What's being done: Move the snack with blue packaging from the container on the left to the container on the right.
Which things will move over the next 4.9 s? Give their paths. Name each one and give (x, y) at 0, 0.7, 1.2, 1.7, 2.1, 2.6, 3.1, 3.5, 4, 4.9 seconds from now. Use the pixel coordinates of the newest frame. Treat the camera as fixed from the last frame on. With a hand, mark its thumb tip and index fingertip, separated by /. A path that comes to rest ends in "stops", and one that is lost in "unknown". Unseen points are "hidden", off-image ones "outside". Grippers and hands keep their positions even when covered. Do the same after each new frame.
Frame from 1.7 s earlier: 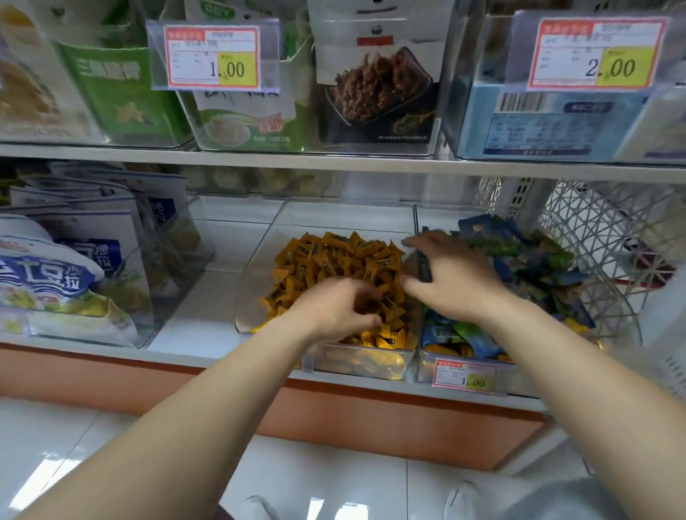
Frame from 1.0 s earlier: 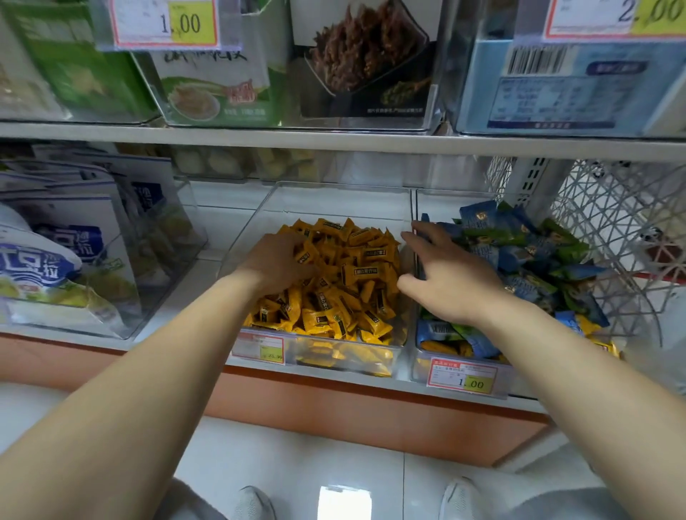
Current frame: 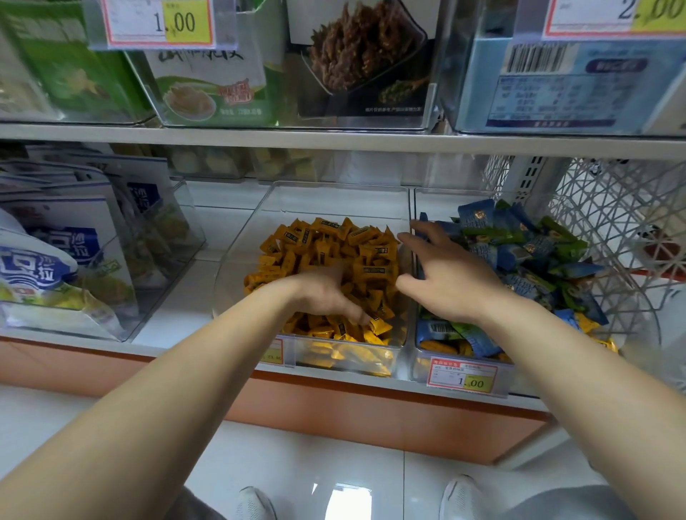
blue and green snack packet: hidden hidden hidden hidden hidden hidden hidden (328, 269) (484, 228) hidden
left hand: (369, 320)/(352, 273) (396, 316)/(387, 276) (355, 258)/(347, 238) (256, 248)/(256, 231) (229, 284)/(237, 269) (232, 282)/(238, 268) (231, 281)/(240, 270) (261, 267)/(268, 255) (337, 330)/(309, 326) (392, 269)/(390, 254)
right hand: (395, 273)/(396, 223) (396, 273)/(396, 231) (396, 274)/(397, 232) (344, 270)/(335, 246) (256, 332)/(249, 316) (327, 287)/(324, 277) (272, 341)/(268, 339) (324, 249)/(313, 247) (468, 233)/(464, 216) (400, 259)/(410, 213)

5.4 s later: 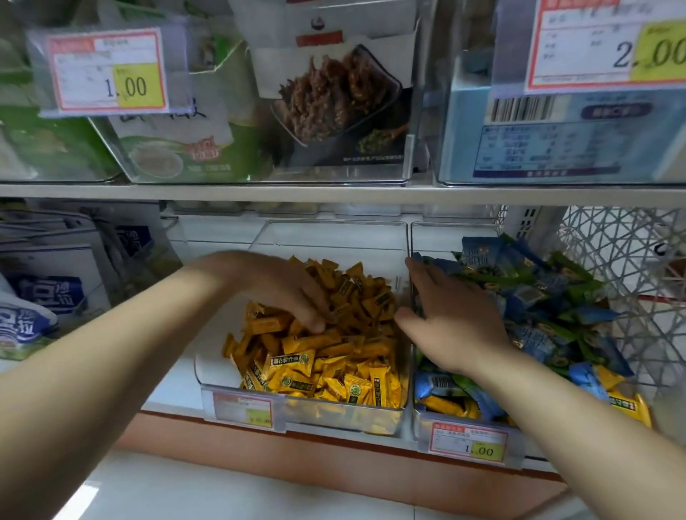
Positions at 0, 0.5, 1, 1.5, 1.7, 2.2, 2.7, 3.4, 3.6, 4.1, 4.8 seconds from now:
blue and green snack packet: hidden hidden hidden hidden hidden hidden (352, 280) (471, 277) hidden hidden hidden
left hand: (324, 326)/(326, 321) (392, 312)/(378, 282) (377, 324)/(389, 304) (348, 283)/(350, 283) (360, 285)/(357, 270) (354, 297)/(357, 280) (340, 262)/(344, 254) (296, 298)/(294, 274) (248, 293)/(235, 256) (214, 301)/(226, 273) (216, 302)/(225, 273)
right hand: (395, 305)/(404, 252) (396, 305)/(405, 253) (397, 304)/(405, 252) (393, 303)/(405, 254) (395, 303)/(406, 253) (395, 303)/(407, 253) (369, 307)/(380, 257) (462, 281)/(463, 260) (389, 281)/(401, 259) (260, 310)/(275, 295) (277, 315)/(306, 300)

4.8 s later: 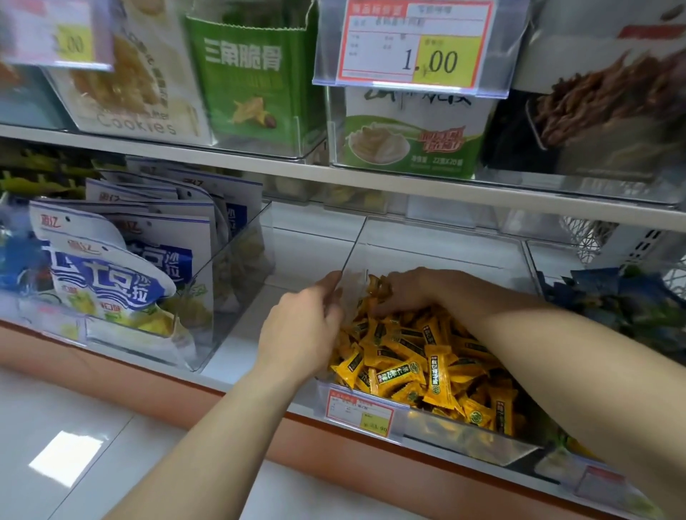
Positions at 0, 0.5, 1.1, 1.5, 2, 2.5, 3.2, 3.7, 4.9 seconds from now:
left hand: (333, 297)/(339, 268) (336, 296)/(339, 266) (444, 334)/(420, 297) (470, 348)/(422, 294) (343, 317)/(341, 299) (337, 317)/(341, 306) (338, 319)/(340, 309) (338, 319)/(345, 307) (677, 486)/(656, 421)
right hand: (368, 316)/(390, 304) (381, 317)/(380, 311) (571, 285)/(551, 271) (526, 301)/(513, 281) (356, 349)/(357, 332) (440, 300)/(462, 302) (409, 318)/(402, 285) (401, 338)/(415, 300) outside/(679, 394)

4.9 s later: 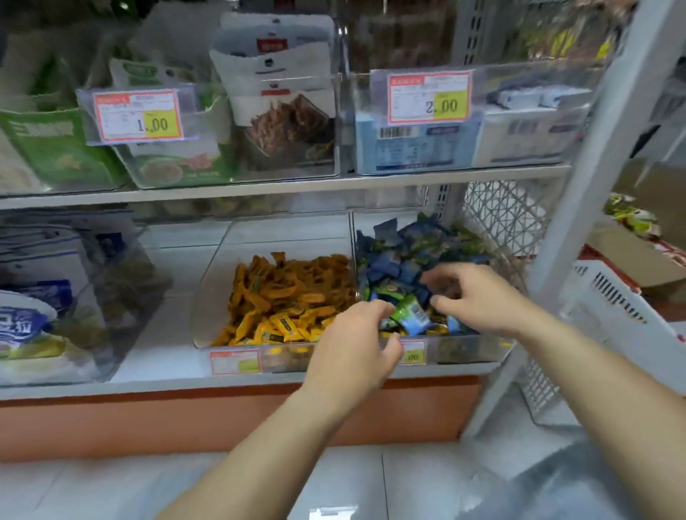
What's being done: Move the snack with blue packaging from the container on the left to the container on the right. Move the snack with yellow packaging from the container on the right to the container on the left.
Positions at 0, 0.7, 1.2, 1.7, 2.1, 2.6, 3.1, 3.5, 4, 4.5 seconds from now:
bunch of yellow snack packets: hidden (448, 314) (448, 314) (448, 314) (450, 323) (447, 316) (434, 298) (421, 283) (389, 268) hidden
left hand: (398, 331)/(393, 301) (412, 305)/(418, 289) (454, 319)/(431, 302) (434, 325)/(433, 313) (457, 347)/(444, 304) (452, 332)/(451, 298) (424, 285)/(421, 266) (409, 268)/(411, 256) (378, 252)/(373, 238) (310, 272)/(312, 254)
right hand: (431, 299)/(418, 284) (436, 267)/(443, 256) (455, 271)/(446, 269) (455, 319)/(440, 306) (468, 304)/(460, 308) (452, 314)/(434, 298) (423, 293)/(417, 266) (414, 277)/(405, 246) (389, 262)/(383, 241) (420, 270)/(419, 271)

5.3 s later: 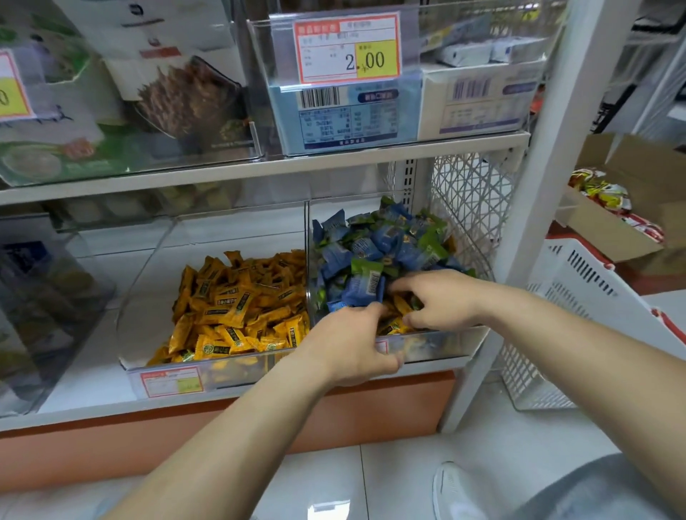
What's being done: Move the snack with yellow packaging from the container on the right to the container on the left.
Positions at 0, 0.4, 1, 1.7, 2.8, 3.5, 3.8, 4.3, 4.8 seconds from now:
bunch of yellow snack packets: (400, 308) (406, 301) (412, 288) (412, 282) (347, 253) hidden hidden hidden hidden
yellow snack packet: hidden hidden hidden hidden hidden hidden (404, 319) (406, 298) (372, 273)
left hand: (401, 356)/(381, 313) (412, 367)/(400, 305) (418, 362)/(415, 313) (425, 355)/(421, 335) (341, 227)/(345, 229) (326, 275)/(324, 260) (406, 347)/(397, 303) (386, 313)/(389, 290) (353, 267)/(365, 248)
right hand: (400, 317)/(382, 286) (413, 307)/(387, 268) (417, 298)/(390, 258) (422, 293)/(391, 254) (345, 263)/(356, 241) (396, 314)/(382, 300) (411, 321)/(392, 323) (399, 281)/(393, 276) (381, 259)/(384, 252)

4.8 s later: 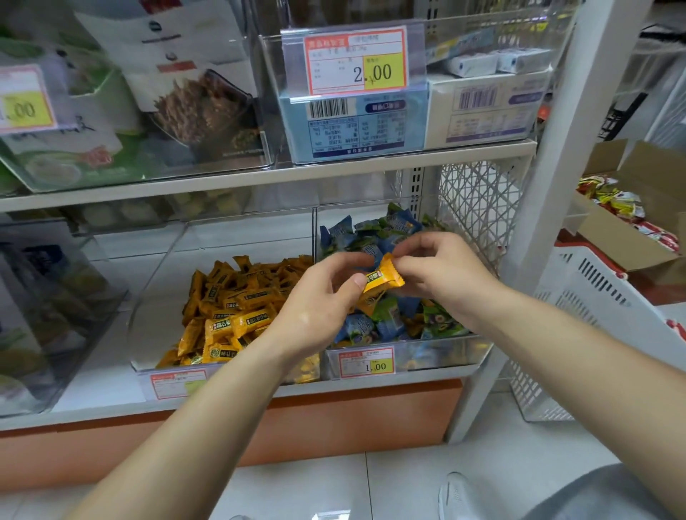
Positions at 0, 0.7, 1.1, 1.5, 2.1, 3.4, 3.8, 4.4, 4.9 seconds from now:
bunch of yellow snack packets: hidden (344, 341) (344, 341) (340, 339) (360, 321) hidden hidden hidden hidden
yellow snack packet: hidden hidden hidden hidden hidden hidden (440, 306) (453, 320) (422, 281)
left hand: (359, 274)/(371, 255) (271, 266)/(257, 250) (326, 341)/(320, 300) (327, 344)/(321, 299) (319, 305)/(315, 277) (495, 337)/(489, 284) (407, 326)/(403, 320) (487, 341)/(463, 301) (440, 282)/(441, 274)
right hand: (388, 265)/(390, 259) (349, 330)/(341, 325) (349, 379)/(333, 324) (338, 384)/(335, 343) (358, 342)/(335, 309) (534, 313)/(559, 291) (489, 314)/(509, 283) (489, 320)/(506, 272) (515, 322)/(524, 309)

